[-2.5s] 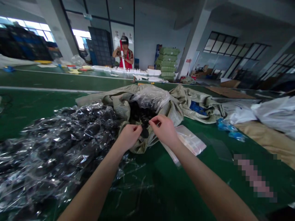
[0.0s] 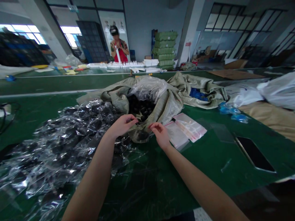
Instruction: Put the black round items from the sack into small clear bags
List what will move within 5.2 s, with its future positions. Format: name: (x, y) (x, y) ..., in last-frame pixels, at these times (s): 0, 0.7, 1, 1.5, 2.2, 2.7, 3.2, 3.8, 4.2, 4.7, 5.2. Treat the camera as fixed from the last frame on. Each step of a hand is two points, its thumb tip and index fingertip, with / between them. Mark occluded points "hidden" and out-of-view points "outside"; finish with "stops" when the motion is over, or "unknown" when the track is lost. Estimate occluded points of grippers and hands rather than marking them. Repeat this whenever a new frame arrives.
black round item: (143, 136) (145, 138) (145, 138) (142, 135) (142, 135) (144, 130) (152, 124) (153, 124) (151, 123) (149, 123) (145, 119)
small clear plastic bag: (143, 130) (144, 133) (144, 133) (141, 131) (142, 131) (142, 124) (150, 118) (153, 118) (153, 117) (148, 114) (144, 113)
left hand: (139, 121)/(138, 123) (139, 123)/(138, 127) (144, 122)/(144, 122) (142, 121)/(143, 121) (140, 120)/(141, 121) (125, 108)/(126, 110) (127, 112)/(125, 113) (146, 120)/(146, 122) (143, 117)/(144, 121) (143, 116)/(142, 122) (139, 114)/(139, 120)
right hand: (151, 127)/(152, 128) (154, 126)/(152, 127) (148, 124)/(147, 125) (144, 122)/(142, 121) (144, 122)/(141, 122) (148, 117)/(146, 117) (157, 108)/(157, 109) (162, 106)/(161, 107) (165, 104)/(164, 105) (161, 106)/(160, 106) (152, 117)/(150, 116)

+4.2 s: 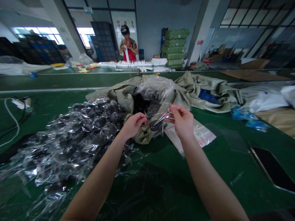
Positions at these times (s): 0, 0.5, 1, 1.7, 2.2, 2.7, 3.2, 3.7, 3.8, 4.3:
black round item: (154, 125) (153, 125) (149, 121) (148, 121) (149, 120) (149, 120) (150, 121) (151, 120) stops
small clear plastic bag: (157, 119) (152, 115) (148, 114) (148, 114) (149, 115) (150, 117) (149, 120) (149, 119) (150, 119) (152, 118)
left hand: (147, 118)/(147, 122) (147, 117)/(146, 123) (142, 114)/(142, 121) (143, 113)/(146, 116) (143, 114)/(143, 117) (143, 115)/(144, 116) (141, 116)/(143, 115) (141, 111)/(140, 122) (145, 115)/(142, 123) (148, 119)/(145, 121)
right hand: (171, 106)/(170, 107) (166, 108)/(165, 107) (156, 118)/(154, 118) (155, 116)/(155, 117) (157, 115)/(158, 117) (158, 116)/(158, 114) (158, 118)/(157, 117) (160, 118)/(157, 117) stops

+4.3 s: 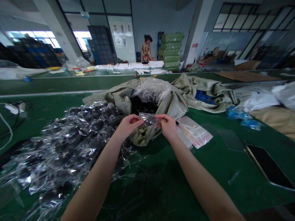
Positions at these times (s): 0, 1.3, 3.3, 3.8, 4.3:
small clear plastic bag: hidden hidden (175, 139) (174, 138) (167, 131)
left hand: (145, 121)/(143, 123) (142, 117)/(143, 122) (141, 126)/(142, 122) (158, 160)/(156, 148) (158, 145)/(157, 138)
right hand: (158, 118)/(155, 117) (154, 116)/(153, 120) (174, 137)/(176, 139) (175, 137)/(174, 139) (178, 126)/(181, 128)

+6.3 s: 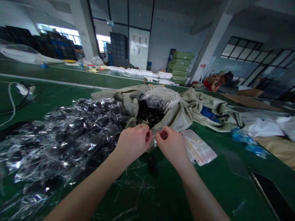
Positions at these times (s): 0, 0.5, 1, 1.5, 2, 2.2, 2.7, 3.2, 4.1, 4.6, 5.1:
black round item: (152, 163) (152, 163) (152, 163) (155, 159) (149, 128) (149, 130) (151, 132) (156, 131) (155, 132) (155, 135) (151, 135)
small clear plastic bag: (153, 138) (154, 132) (154, 137) (143, 132) (145, 129) (145, 130) (147, 128) (153, 128) (155, 130) (155, 133) (152, 135)
left hand: (149, 132)/(145, 136) (151, 138)/(146, 147) (146, 140)/(142, 149) (140, 128)/(138, 129) (142, 131)/(140, 132) (141, 131)/(138, 134) (145, 128)/(141, 136) (150, 128)/(147, 136) (149, 127)/(146, 135) (151, 130)/(149, 137) (150, 126)/(147, 134)
right hand: (158, 133)/(160, 139) (161, 139)/(168, 150) (160, 141)/(169, 153) (150, 165)/(154, 162) (149, 131)/(152, 124) (149, 133)/(152, 125) (151, 140)/(151, 128) (161, 135)/(157, 123) (162, 126)/(164, 122) (161, 125)/(161, 128) (156, 130)/(158, 132)

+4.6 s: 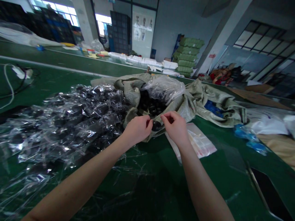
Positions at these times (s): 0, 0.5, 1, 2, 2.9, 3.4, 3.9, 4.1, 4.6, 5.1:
black round item: (156, 126) (151, 125) (156, 126) (160, 134) (152, 131) (152, 132) (145, 136) (136, 127) (137, 126) (148, 129)
small clear plastic bag: (156, 124) (153, 125) (158, 125) (159, 132) (156, 132) (156, 132) (150, 127) (144, 122) (143, 120) (147, 121)
left hand: (152, 121)/(149, 127) (151, 116)/(147, 124) (152, 118)/(147, 126) (159, 130)/(159, 130) (156, 130)/(154, 130) (157, 133)/(152, 131) (148, 119)/(147, 122) (139, 112)/(139, 115) (139, 110)/(139, 114) (139, 108)/(138, 112)
right hand: (163, 115)/(163, 119) (157, 121)/(159, 123) (166, 118)/(168, 125) (165, 121)/(167, 128) (162, 124)/(165, 130) (160, 124)/(165, 131) (158, 118)/(164, 128) (150, 124)/(157, 128) (149, 122)/(148, 122) (157, 117)/(157, 119)

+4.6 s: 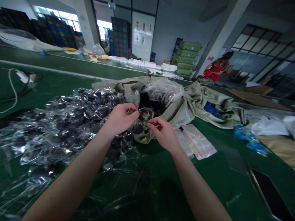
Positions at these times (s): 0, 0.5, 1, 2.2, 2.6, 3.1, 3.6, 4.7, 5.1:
black round item: (137, 128) (148, 131) (147, 133) (149, 133) (147, 132) (146, 134) (146, 137) (148, 137) (151, 132)
small clear plastic bag: (143, 122) (147, 123) (148, 124) (147, 124) (146, 125) (146, 130) (146, 133) (147, 132) (148, 126)
left hand: (139, 112)/(139, 116) (139, 110)/(138, 114) (141, 107)/(139, 112) (142, 109)/(140, 115) (143, 109)/(140, 116) (149, 120)/(153, 119) (148, 122)/(146, 123) (147, 119)/(151, 122) (123, 93)/(123, 97)
right hand: (148, 124)/(148, 124) (156, 119)/(157, 121) (157, 119)/(157, 121) (158, 116)/(156, 118) (158, 116)/(155, 118) (153, 119)/(150, 121) (151, 123)/(147, 124) (152, 122)/(148, 125) (156, 118)/(154, 121)

